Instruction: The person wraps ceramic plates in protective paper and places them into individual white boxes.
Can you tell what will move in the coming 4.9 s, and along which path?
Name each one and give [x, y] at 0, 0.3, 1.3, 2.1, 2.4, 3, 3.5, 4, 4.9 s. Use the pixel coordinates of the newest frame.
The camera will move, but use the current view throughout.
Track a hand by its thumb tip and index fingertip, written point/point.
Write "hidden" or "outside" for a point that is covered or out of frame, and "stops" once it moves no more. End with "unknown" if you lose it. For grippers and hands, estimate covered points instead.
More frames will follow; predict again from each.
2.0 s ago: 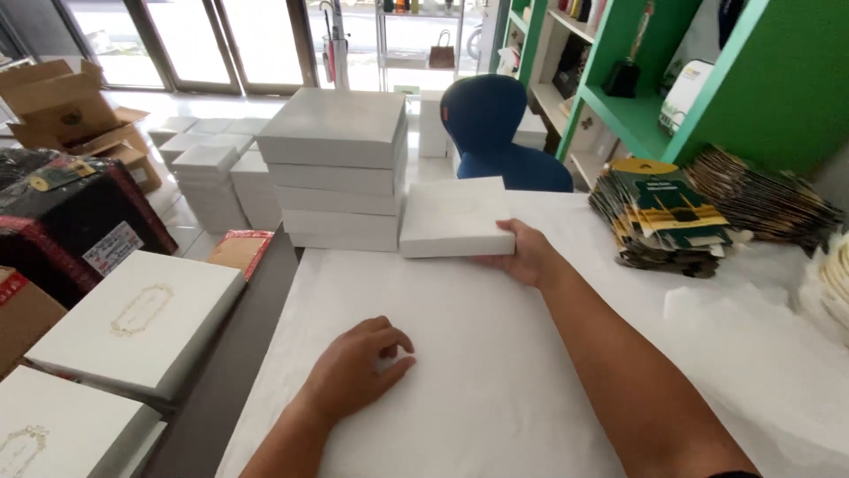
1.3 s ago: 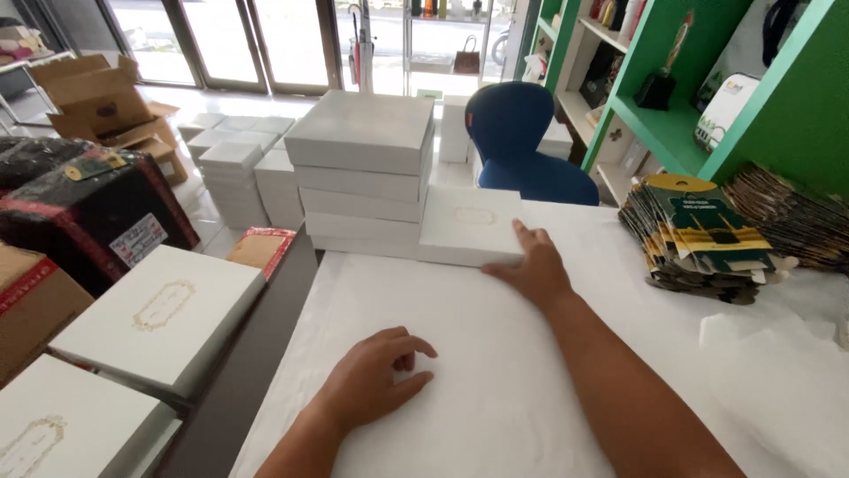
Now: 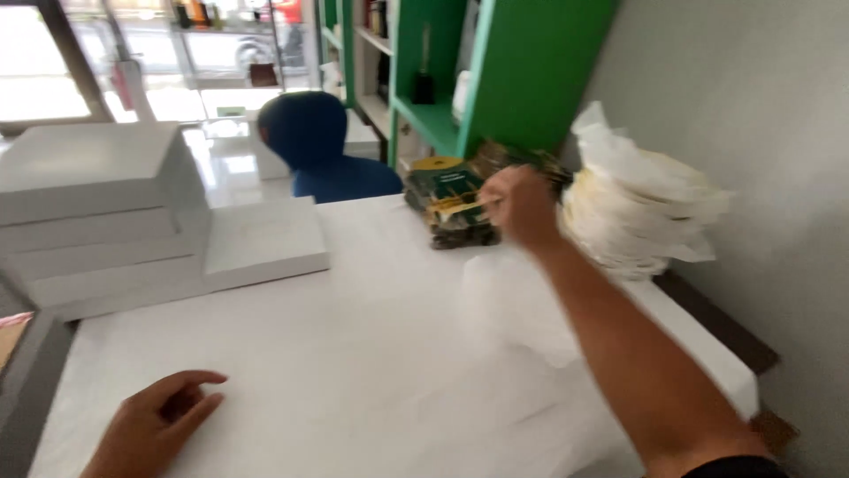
white plate with yellow rim: hidden hidden hidden hidden hidden hidden hidden [592, 94] [369, 383]
thin white wrapping paper sheet: [637, 159] [637, 159] [654, 149] [654, 160] [666, 160] [629, 139] [663, 161] [670, 65] [506, 247]
right hand: [488, 202]/[483, 199] [609, 177]/[617, 172] [636, 169]/[647, 184] [601, 179]/[597, 186] [606, 173]/[611, 176] [615, 168]/[625, 169] [599, 168]/[597, 168] [645, 77]/[648, 89] [386, 443]/[370, 429]

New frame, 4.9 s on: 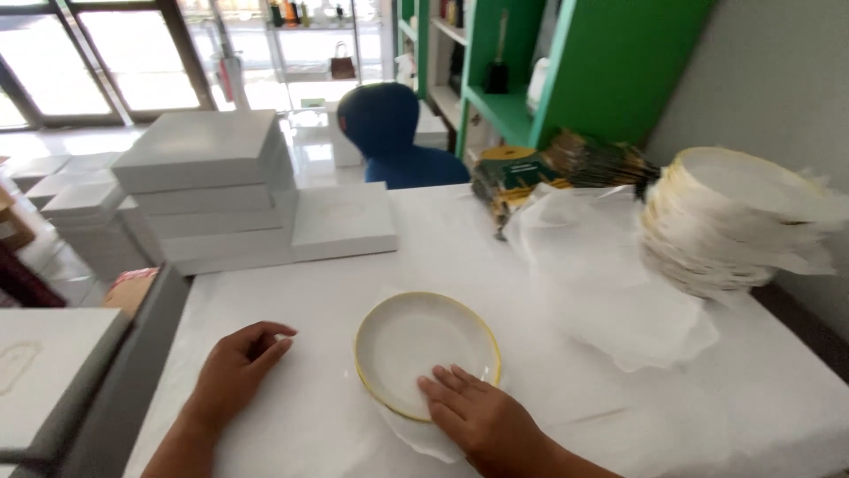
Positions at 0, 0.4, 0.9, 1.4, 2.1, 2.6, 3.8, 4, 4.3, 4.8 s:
white plate with yellow rim: [427, 353] [411, 369] [411, 371] [413, 367] [463, 247] [460, 262] [445, 254] stops
thin white wrapping paper sheet: hidden hidden hidden hidden [419, 379] [382, 366] [402, 305] [396, 286] [387, 286] [475, 290]
left hand: [285, 344]/[294, 342] [284, 343]/[294, 344] [312, 321]/[299, 348] [351, 335]/[332, 364] [355, 370]/[329, 377] [312, 304]/[315, 324] [312, 282]/[327, 293] [305, 280]/[323, 286] [297, 280]/[315, 283] [358, 321]/[365, 293]
right hand: [440, 410]/[425, 395] [425, 430]/[416, 424] [449, 312]/[472, 320] [455, 320]/[478, 340] [512, 260]/[509, 284] [510, 272]/[511, 293] [459, 269]/[462, 271] [457, 288]/[463, 278] [463, 277]/[462, 270] [497, 250]/[490, 258]

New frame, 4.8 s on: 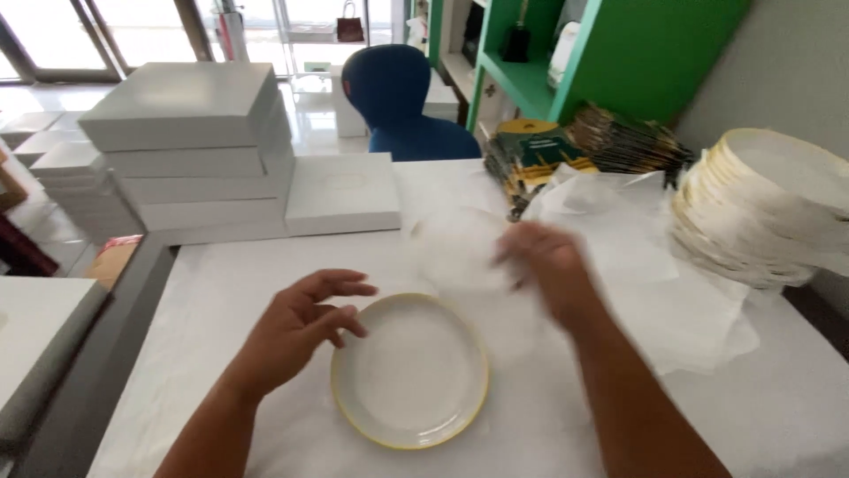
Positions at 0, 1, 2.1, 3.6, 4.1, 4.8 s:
white plate with yellow rim: [410, 370] [388, 365] [374, 320] [388, 382] stops
thin white wrapping paper sheet: hidden hidden [546, 373] [410, 356] [415, 373] [415, 372]
left hand: [352, 310]/[361, 278] [334, 304]/[334, 334] [311, 284]/[328, 305] [331, 316]/[329, 331] [322, 339]/[325, 346] [316, 323]/[325, 336]
right hand: [511, 236]/[502, 244] [470, 311]/[486, 328] [484, 330]/[476, 312] [445, 297]/[450, 306] [461, 308]/[466, 312] [512, 264]/[532, 250]

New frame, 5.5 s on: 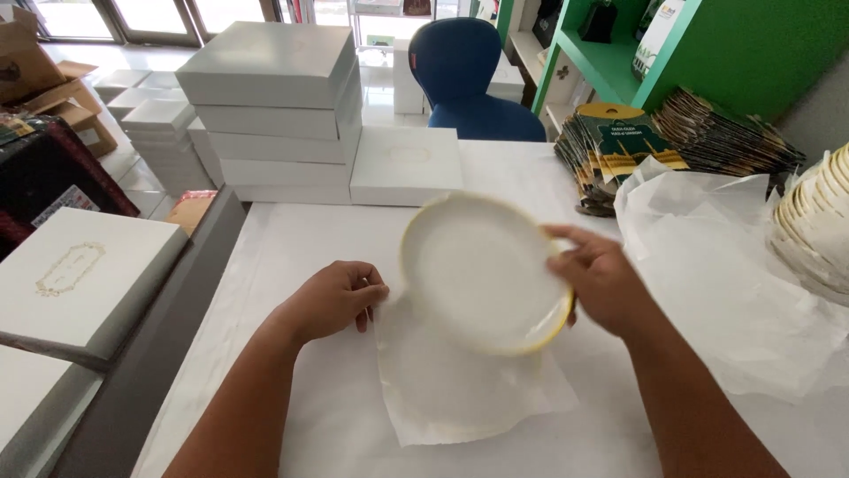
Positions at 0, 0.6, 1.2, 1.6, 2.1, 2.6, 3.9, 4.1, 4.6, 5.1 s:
white box with gold emblem: [33, 396] [33, 396] [33, 396] [33, 396] [33, 396] outside outside outside [252, 106] [457, 220]
white plate with yellow rim: [486, 274] [461, 337] [459, 346] [460, 350] stops
white plate with yellow rim: [458, 372] [458, 372] [461, 354] hidden hidden hidden hidden hidden hidden hidden
left hand: [378, 290]/[384, 304] [383, 288]/[384, 303] [398, 298]/[396, 319] [401, 303]/[397, 320] [385, 271]/[374, 280] [279, 267]/[279, 271] [300, 247]/[296, 247] [325, 235]/[319, 234] [247, 225]/[293, 180] [420, 259]/[385, 213]
right hand: [554, 260]/[545, 233] [523, 302]/[511, 277] [514, 290]/[505, 310] [516, 297]/[508, 318] [429, 282]/[436, 251] outside outside outside [382, 106]/[390, 46] [509, 263]/[511, 232]

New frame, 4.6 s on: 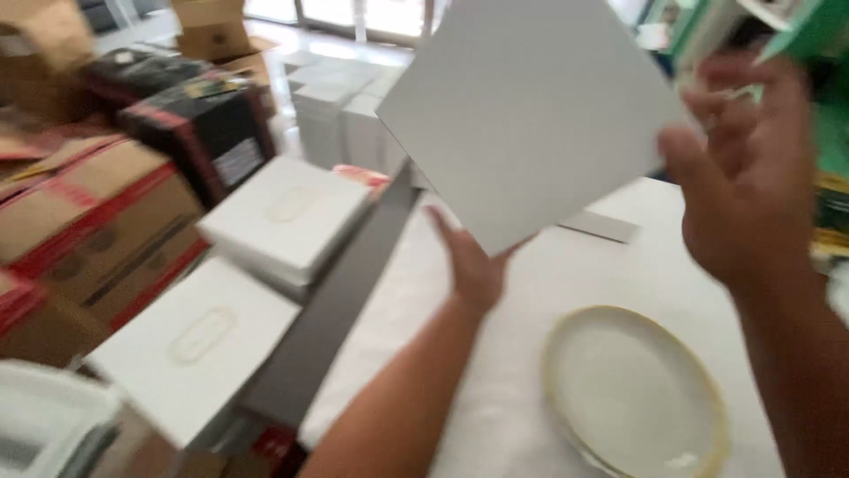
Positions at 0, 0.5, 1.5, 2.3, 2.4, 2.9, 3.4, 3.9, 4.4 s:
white box with gold emblem: [531, 113] [604, 258] [595, 278] [586, 278] [588, 281] [585, 278] [596, 277] stops
left hand: [429, 211]/[469, 179] [619, 289]/[578, 233] [615, 301]/[580, 232] [638, 336]/[612, 263] [639, 340]/[616, 265] [640, 339]/[608, 266] [656, 329]/[644, 276] [602, 260]/[608, 263] [587, 275]/[598, 281]
right hand: [672, 136]/[711, 81] [681, 317]/[687, 285] [713, 321]/[765, 283] [675, 343]/[685, 302] [666, 346]/[682, 304] [671, 343]/[673, 306] [706, 337]/[692, 305] [734, 329]/[741, 302] [714, 301]/[730, 295]

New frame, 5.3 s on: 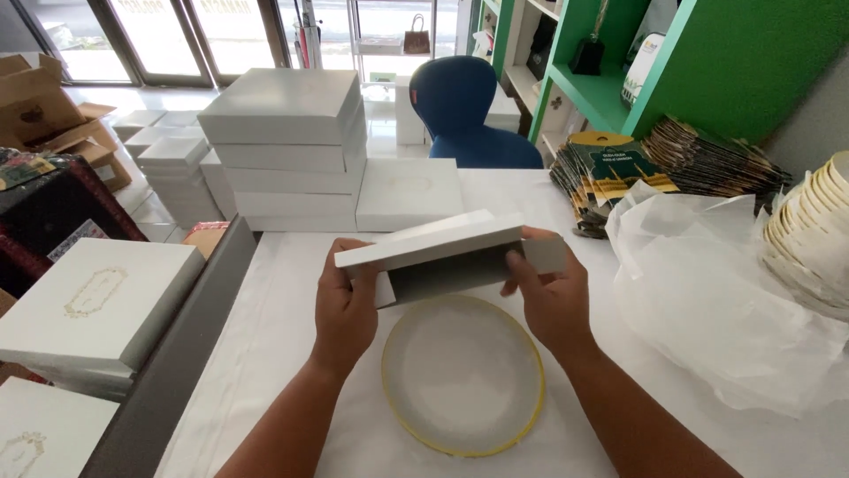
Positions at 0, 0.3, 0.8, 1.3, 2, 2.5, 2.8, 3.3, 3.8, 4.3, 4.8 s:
white box with gold emblem: [442, 256] [448, 256] [481, 255] [424, 199] [406, 184] [405, 189] [407, 195] [418, 217] [414, 209] [477, 224] [477, 259]
white plate with yellow rim: [463, 376] [463, 376] [463, 376] [463, 376] [452, 348] [441, 315] [488, 299] [515, 264] [514, 256] hidden hidden
thin white wrapping paper sheet: hidden hidden hidden hidden [466, 423] [503, 355] [541, 333] [604, 296] hidden hidden hidden
left hand: [364, 253]/[376, 265] [395, 277]/[367, 258] [395, 292]/[410, 294] [373, 274]/[389, 229] [388, 270]/[390, 230] [392, 272]/[384, 236] [388, 276]/[391, 236] [415, 305]/[435, 276] [429, 316]/[448, 294] [487, 363]/[498, 341] [452, 322]/[462, 311]
right hand: [519, 260]/[517, 240] [528, 258]/[522, 244] [565, 244]/[543, 261] [531, 344]/[527, 342] [496, 354]/[509, 352] [490, 306]/[482, 300] [542, 265]/[528, 276] [584, 247]/[573, 249] [565, 240]/[551, 246] [558, 245]/[543, 254] [554, 238]/[525, 251]

